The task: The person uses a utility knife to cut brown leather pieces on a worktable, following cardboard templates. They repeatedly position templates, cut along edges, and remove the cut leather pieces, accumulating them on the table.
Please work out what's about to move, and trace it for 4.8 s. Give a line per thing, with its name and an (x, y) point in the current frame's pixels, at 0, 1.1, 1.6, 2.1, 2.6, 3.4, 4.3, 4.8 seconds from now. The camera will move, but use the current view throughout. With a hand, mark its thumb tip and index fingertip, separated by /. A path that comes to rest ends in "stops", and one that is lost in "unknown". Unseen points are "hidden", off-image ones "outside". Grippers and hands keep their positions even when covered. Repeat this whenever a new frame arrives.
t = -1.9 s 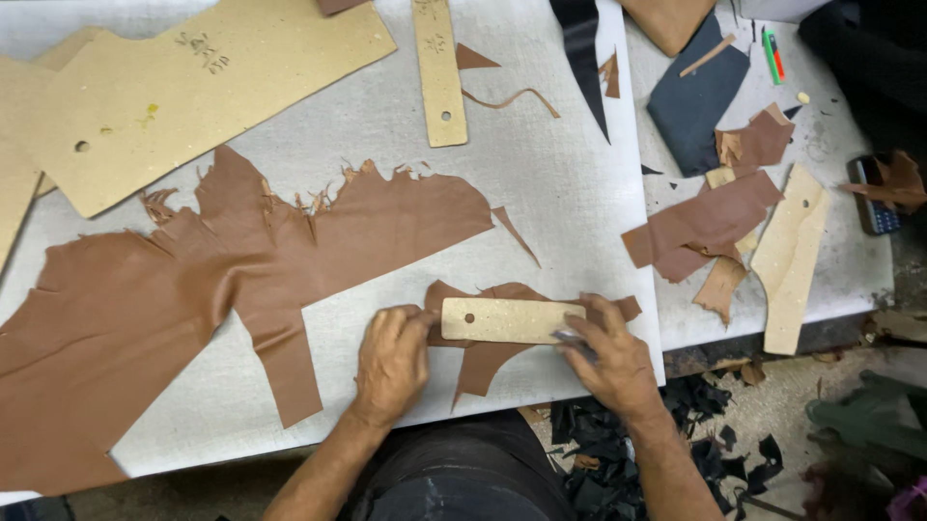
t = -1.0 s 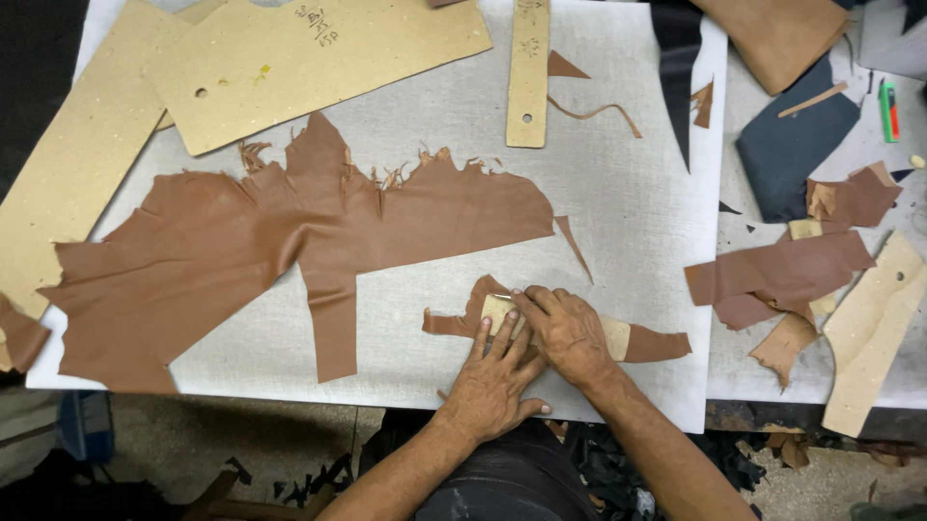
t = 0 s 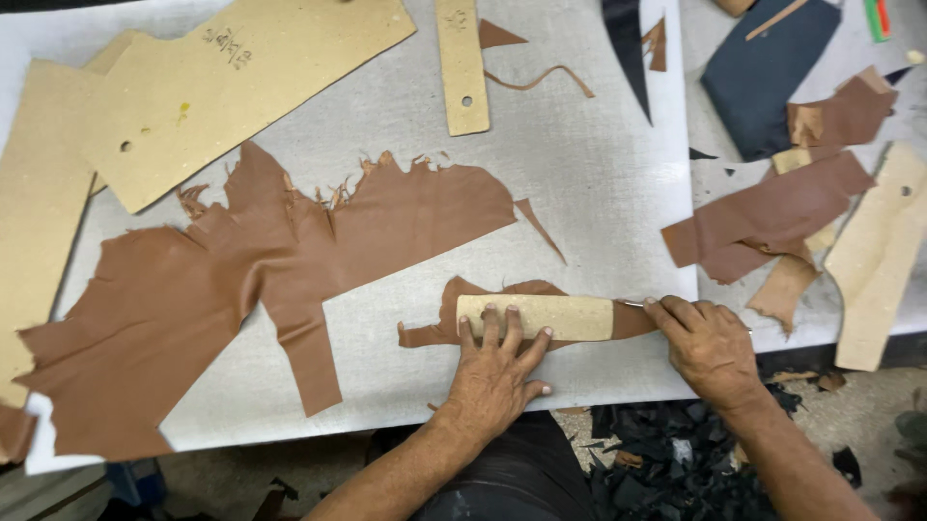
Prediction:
metal utility knife: (637, 304) (511, 350) (490, 356) (571, 349) (649, 343) (624, 376) (502, 353) (570, 336)
short cardboard template: (535, 318) (550, 318) (562, 321) (556, 317) (548, 320) (478, 172) stops
short brown leather strip: (535, 342) (535, 342) (535, 342) (535, 342) (535, 342) (545, 346) (488, 336) (521, 328)
thin curly brown leather offcut: hidden hidden hidden hidden hidden (509, 278) (487, 294) (474, 304)
left hand: (551, 392)/(546, 332) (547, 308)/(546, 305) (555, 310)/(570, 304) (514, 314)/(571, 305) (497, 315)/(553, 301) (466, 288)/(463, 281) (468, 302)/(455, 311) (463, 303)/(459, 287)
right hand: (667, 324)/(642, 299) (511, 367)/(520, 352) (488, 362)/(490, 348) (517, 354)/(503, 336) (685, 358)/(668, 341) (623, 387)/(630, 386) (515, 364)/(514, 362) (569, 344)/(573, 338)

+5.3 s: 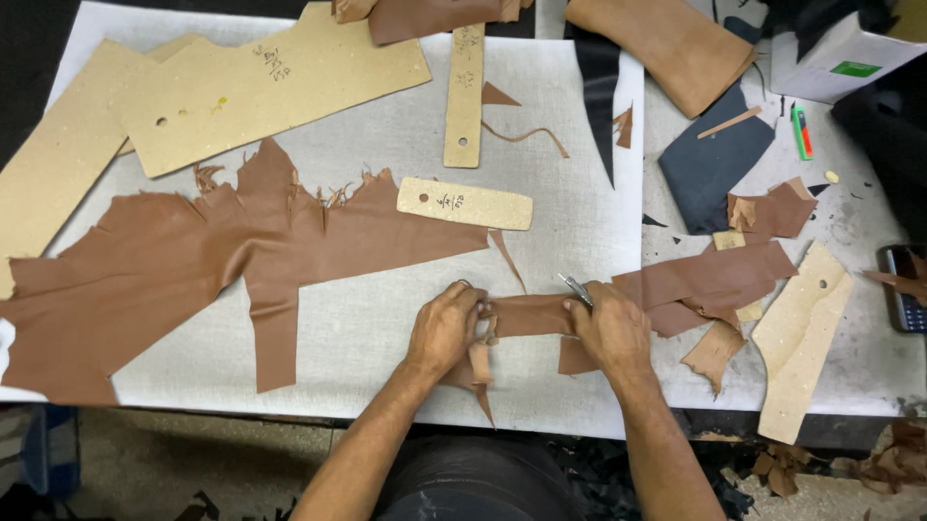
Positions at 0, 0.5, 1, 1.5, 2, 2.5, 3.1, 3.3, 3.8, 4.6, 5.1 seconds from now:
metal utility knife: (577, 289) (558, 299) (565, 302) (574, 300) (562, 302) hidden hidden hidden (569, 98) (521, 227) (514, 215)
large ragged brown leather hide: (239, 253) (239, 253) (239, 253) (239, 253) (239, 253) (239, 253) (239, 253) (239, 253) (277, 268) (267, 266) (260, 250)
short brown leather strip: (530, 316) (532, 349) (515, 323) (515, 321) (514, 325) (677, 200) stops
triangular brown leather offcut: (466, 373) (452, 363) (542, 360) (542, 370) (335, 471) hidden hidden hidden hidden hidden hidden
thin curly brown leather offcut: (479, 321) (440, 334) (398, 348) (356, 361) (356, 361) (357, 366) (335, 366) (328, 367) (539, 135) hidden hidden
small four-sided brown leather offcut: (575, 356) (575, 356) (575, 356) (575, 356) (575, 356) (575, 356) (363, 375) (320, 359) (534, 117) hidden hidden
left hand: (473, 307)/(482, 298) (507, 389)/(485, 405) (448, 451)/(419, 469) (508, 380)/(518, 364) (334, 464)/(331, 468) (350, 388)/(352, 382) (328, 410)/(329, 399) (291, 384)/(299, 370) (225, 372)/(227, 364) (323, 409)/(328, 364) (311, 357)/(316, 342)
right hand: (569, 302)/(585, 301) (552, 294)/(572, 315) (565, 295)/(578, 315) (570, 296)/(586, 317) (563, 300)/(577, 319) (669, 284)/(707, 274) (421, 361)/(423, 349) (385, 371)/(392, 359) (585, 121)/(587, 122) (507, 235)/(526, 225) (503, 230)/(521, 239)

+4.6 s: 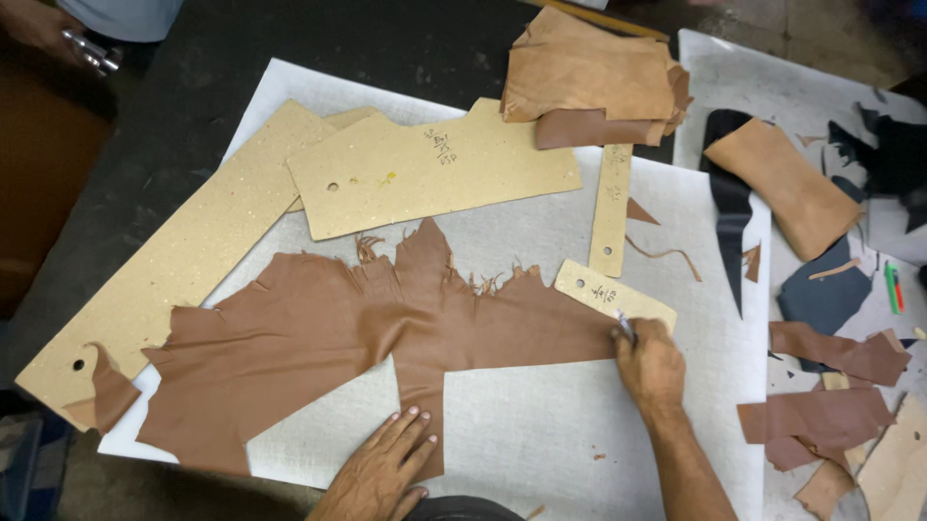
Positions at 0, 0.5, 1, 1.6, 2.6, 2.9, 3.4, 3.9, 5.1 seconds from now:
metal utility knife: (626, 327) (614, 311) (607, 300) (666, 428) (665, 345) (578, 252) (712, 366) outside (703, 467)
long narrow cardboard template: (613, 208) (613, 208) (613, 208) (613, 208) (613, 208) (603, 203) (775, 287) (792, 404) (562, 435)
large ragged brown leather hide: (384, 330) (381, 315) (370, 322) (437, 391) stops
left hand: (420, 487)/(429, 439) (416, 430)/(423, 415) (433, 418)/(426, 415) (466, 468)/(462, 443) (619, 502)/(629, 428) (619, 506)/(632, 437) (552, 479)/(537, 405) outside/(646, 446) (461, 453)/(457, 426)
right hand: (612, 332)/(629, 325) (603, 324)/(615, 334) (590, 313)/(600, 324) (643, 430)/(666, 420) (653, 344)/(660, 337) (568, 267)/(603, 245) (825, 350)/(829, 344) (868, 505)/(873, 512) (682, 460)/(695, 443)

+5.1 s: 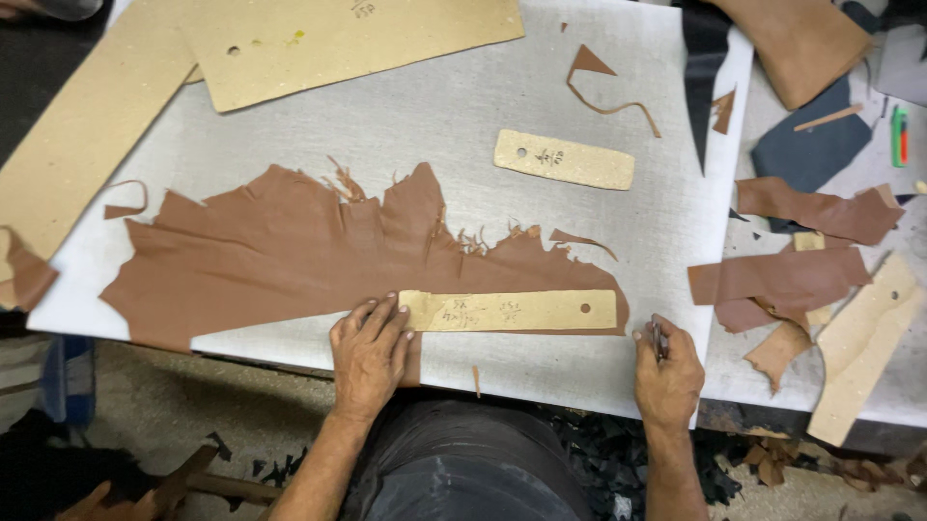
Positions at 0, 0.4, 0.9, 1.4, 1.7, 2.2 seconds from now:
metal utility knife: (659, 340) (616, 342) (615, 341) (622, 338) (686, 359) (640, 335)
left hand: (408, 334)/(403, 308) (409, 332)/(408, 307) (411, 334)/(410, 310) (396, 338)/(386, 305) (380, 330)/(373, 301) (384, 316)/(379, 289)
right hand: (637, 334)/(654, 318) (620, 344)/(623, 323) (613, 341)/(615, 324) (613, 342)/(624, 321) (675, 362)/(691, 339) (625, 364)/(647, 330)

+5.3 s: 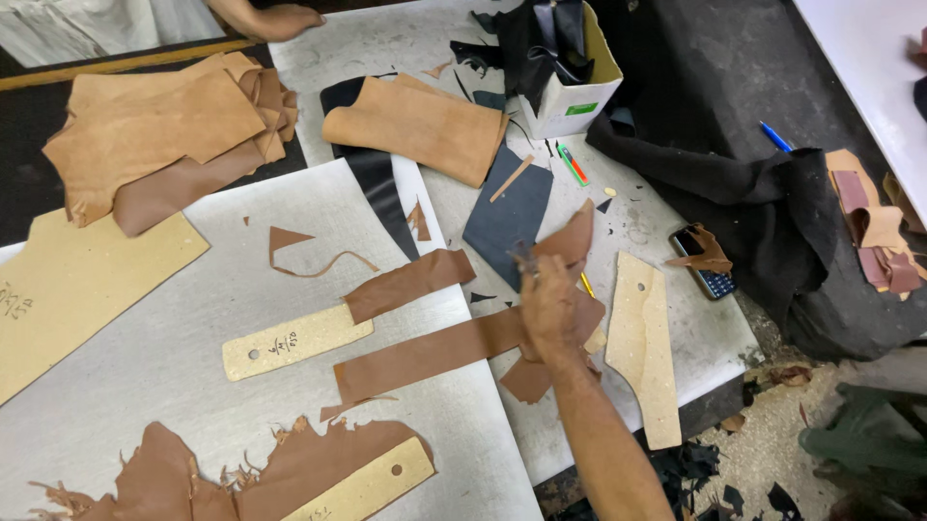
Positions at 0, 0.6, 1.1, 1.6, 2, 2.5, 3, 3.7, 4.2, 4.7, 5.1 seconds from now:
metal utility knife: (524, 265) (448, 342) (429, 348) (515, 356) (348, 467) outside outside (460, 414) (454, 436) (479, 468) (399, 448)
long narrow cardboard template: (348, 496) (348, 496) (348, 496) (348, 496) (336, 497) (360, 487) (359, 491) (336, 512) (342, 502) (355, 497) (349, 506)
rectangular brown leather strip: (566, 240) (486, 288) (471, 296) (460, 307) stops
right hand: (521, 271)/(528, 270) (453, 347)/(447, 334) (427, 353)/(421, 340) (522, 380)/(516, 347) (382, 475)/(357, 458) (300, 514)/(255, 511) outside/(278, 506) (507, 413)/(466, 400) (465, 455)/(454, 425) (506, 483)/(486, 460) (441, 451)/(406, 439)

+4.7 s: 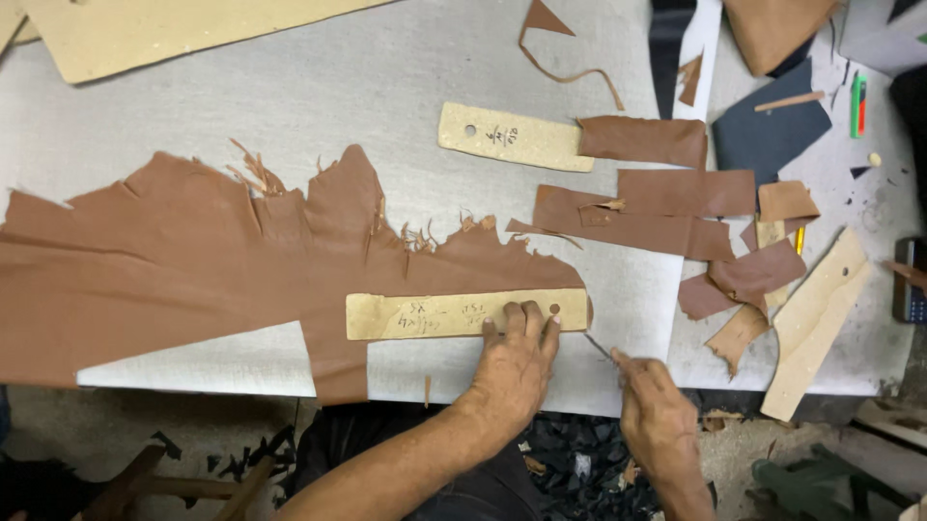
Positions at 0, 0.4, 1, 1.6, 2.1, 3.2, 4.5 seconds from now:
metal utility knife: (603, 349) (527, 294) (622, 322) (389, 338) (394, 382) (613, 331) (490, 311)
long narrow cardboard template: (466, 314) (458, 318) (473, 313) (497, 310) (500, 311) (460, 313) (291, 180)
long narrow brown leather band: hidden hidden hidden hidden hidden (471, 334) (488, 303)
left hand: (536, 368)/(549, 312) (539, 385)/(542, 324) (524, 368)/(532, 333) (440, 297)/(475, 309) (454, 298)/(477, 306) (389, 309)/(454, 291) (437, 269)/(428, 227)
right hand: (625, 373)/(615, 346) (566, 317)/(541, 289) (635, 352)/(631, 327) (382, 349)/(382, 329) (403, 410)/(400, 375) (644, 354)/(629, 330) (502, 317)/(496, 278)

